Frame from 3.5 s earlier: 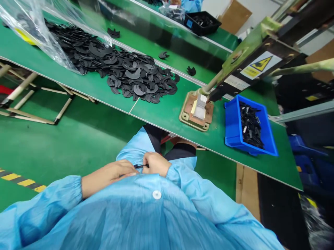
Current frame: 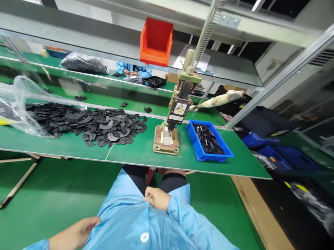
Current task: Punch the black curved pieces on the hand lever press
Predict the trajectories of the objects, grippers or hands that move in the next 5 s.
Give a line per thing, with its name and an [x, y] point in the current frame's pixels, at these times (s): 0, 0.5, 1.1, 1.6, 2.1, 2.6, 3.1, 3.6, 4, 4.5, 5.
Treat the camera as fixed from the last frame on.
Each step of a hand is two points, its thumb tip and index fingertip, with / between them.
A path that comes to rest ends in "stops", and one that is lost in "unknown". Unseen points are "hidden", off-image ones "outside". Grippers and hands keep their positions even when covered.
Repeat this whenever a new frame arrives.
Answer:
cloth-wrapped press lever: [217, 101] [217, 101] [217, 101] [217, 101] [217, 101] [217, 101] [217, 101] [217, 101] [217, 121] [201, 137] [199, 136]
small black strip: hidden hidden hidden hidden hidden [206, 140] [169, 150] [165, 133] [168, 135] hidden hidden
right hand: [142, 200]/[146, 198] [174, 178]/[176, 182] [185, 159]/[184, 161] [194, 148]/[193, 150] [201, 145]/[204, 146] [204, 141]/[202, 138] [172, 154]/[174, 142] [217, 118]/[226, 103] [216, 109]/[215, 118] [194, 145]/[196, 150] [194, 145]/[196, 150]

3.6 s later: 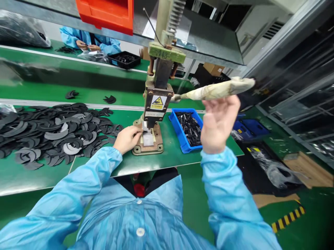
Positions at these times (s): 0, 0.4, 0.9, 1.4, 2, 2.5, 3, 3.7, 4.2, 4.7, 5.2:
cloth-wrapped press lever: [215, 91] [202, 109] [183, 126] stops
black curved piece: hidden hidden [116, 128] [120, 132] [130, 134] [134, 132] [141, 127] [143, 131] [144, 131] [147, 132] [147, 131]
left hand: [141, 133]/[143, 133] [142, 133]/[146, 133] [134, 133]/[138, 130] [113, 141]/[122, 132] [125, 134]/[130, 134] [135, 135]/[135, 134] [145, 129]/[138, 132] [147, 130]/[141, 130] [150, 131]/[146, 130] [151, 127]/[145, 129] [114, 140]/[111, 135]
right hand: [208, 118]/[219, 93] [208, 108]/[205, 120] [179, 151]/[181, 155] [180, 151]/[182, 156] [180, 151]/[182, 155] [179, 152]/[182, 156] [180, 153]/[183, 156] [180, 154]/[182, 157] [183, 155]/[182, 157] [180, 153]/[182, 155] [180, 151]/[182, 155]

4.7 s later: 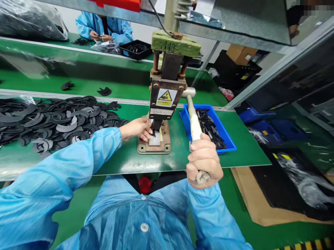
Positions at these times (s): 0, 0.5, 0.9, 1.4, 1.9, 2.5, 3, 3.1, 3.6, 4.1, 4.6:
cloth-wrapped press lever: [196, 128] [195, 127] [195, 128] [194, 128] [193, 128] [193, 127] [193, 126] [193, 126] [195, 125] [258, 83] [258, 83]
small black strip: hidden hidden hidden hidden hidden hidden hidden hidden [151, 129] [145, 150] [154, 167]
black curved piece: [153, 131] [153, 129] [153, 129] [153, 129] [153, 129] [153, 129] [153, 129] [153, 129] [152, 130] [147, 145] [154, 160]
black curved piece: hidden [123, 134] [127, 137] [128, 141] [131, 132] [146, 126] [147, 127] [147, 127] [146, 128] [136, 145] [145, 157]
left hand: [157, 125]/[151, 127] [120, 136]/[118, 131] [126, 140]/[123, 136] [129, 144]/[127, 139] [140, 139]/[127, 135] [150, 128]/[145, 128] [152, 129]/[143, 128] [152, 130]/[144, 128] [153, 130]/[145, 129] [146, 142]/[138, 144] [155, 156]/[147, 157]
right hand: [189, 165]/[191, 167] [188, 163]/[191, 166] [188, 163]/[191, 165] [188, 163]/[192, 165] [187, 162]/[192, 165] [188, 162]/[191, 165] [190, 163]/[193, 166] [190, 162]/[193, 166] [197, 160]/[202, 156] [161, 147]/[164, 136] [155, 157]/[156, 156]

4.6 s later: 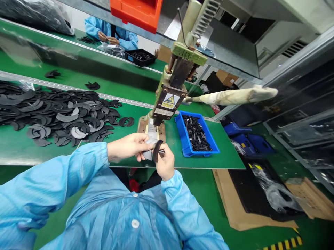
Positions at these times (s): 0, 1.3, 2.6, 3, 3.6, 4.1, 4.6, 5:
cloth-wrapped press lever: [230, 97] [230, 97] [230, 97] [230, 97] [230, 97] [230, 97] [230, 97] [229, 109]
small black strip: [160, 151] hidden [140, 97] stops
black curved piece: [156, 150] [141, 129] [140, 97] stops
black curved piece: [149, 147] [141, 128] [141, 96] stops
small black strip: hidden hidden hidden [196, 141] [161, 152] [151, 161] [148, 134] [153, 128]
left hand: [158, 147]/[149, 149] [140, 128]/[135, 131] [139, 148]/[135, 147] [139, 148]/[136, 149] [154, 160]/[157, 149] [150, 163]/[154, 160] [144, 136]/[146, 135] [148, 130]/[152, 130]
right hand: [155, 151]/[154, 150] [169, 150]/[168, 143] [196, 142]/[199, 141] [195, 139]/[198, 140] [166, 152]/[166, 153] [156, 164]/[155, 158] [186, 139]/[189, 131] [251, 113]/[235, 108]

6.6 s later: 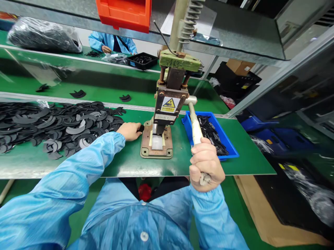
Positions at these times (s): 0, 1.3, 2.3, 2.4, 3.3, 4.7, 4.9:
black curved piece: [141, 128] [154, 133] stops
black curved piece: hidden hidden [131, 127] [132, 128] [133, 132] [150, 132] [150, 134]
left hand: [141, 133]/[139, 131] [159, 134]/[152, 131] [131, 130]/[131, 125] [130, 132]/[132, 124] [132, 137]/[135, 130] [156, 134]/[150, 135] [156, 134]/[152, 135]

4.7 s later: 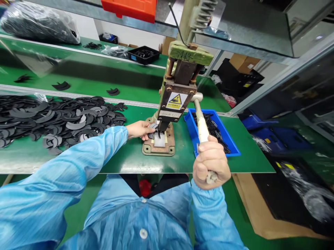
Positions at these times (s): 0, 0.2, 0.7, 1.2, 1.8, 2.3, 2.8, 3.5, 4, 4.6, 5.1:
cloth-wrapped press lever: [203, 131] [205, 130] [265, 90] stops
small black strip: hidden [158, 132] [153, 139] [160, 155] [155, 150] [144, 129] [138, 117] [144, 95] stops
black curved piece: [159, 131] [158, 132] [144, 141] [149, 159] [151, 150] [164, 166] [137, 118] [144, 96] stops
black curved piece: [153, 128] [153, 130] [142, 138] [147, 153] [149, 148] [157, 164] [134, 117] [143, 95] stops
small black strip: hidden hidden hidden hidden hidden hidden hidden hidden [209, 141] [194, 149] [156, 163]
left hand: [159, 131]/[153, 132] [159, 131]/[154, 132] [150, 135]/[144, 140] [157, 148]/[152, 154] [155, 152]/[147, 158] [158, 156]/[148, 161] [139, 115]/[134, 118] [149, 117]/[146, 116] [149, 120]/[145, 118] [148, 135]/[146, 129] [155, 168]/[158, 163]
right hand: [198, 162]/[200, 167] [202, 163]/[204, 165] [174, 137]/[178, 129] [156, 151]/[156, 152] [157, 156]/[156, 155] [158, 165]/[158, 166] [175, 155]/[173, 150] [198, 142]/[196, 138] [208, 143]/[207, 143] [191, 149]/[188, 140] [161, 167]/[161, 152]

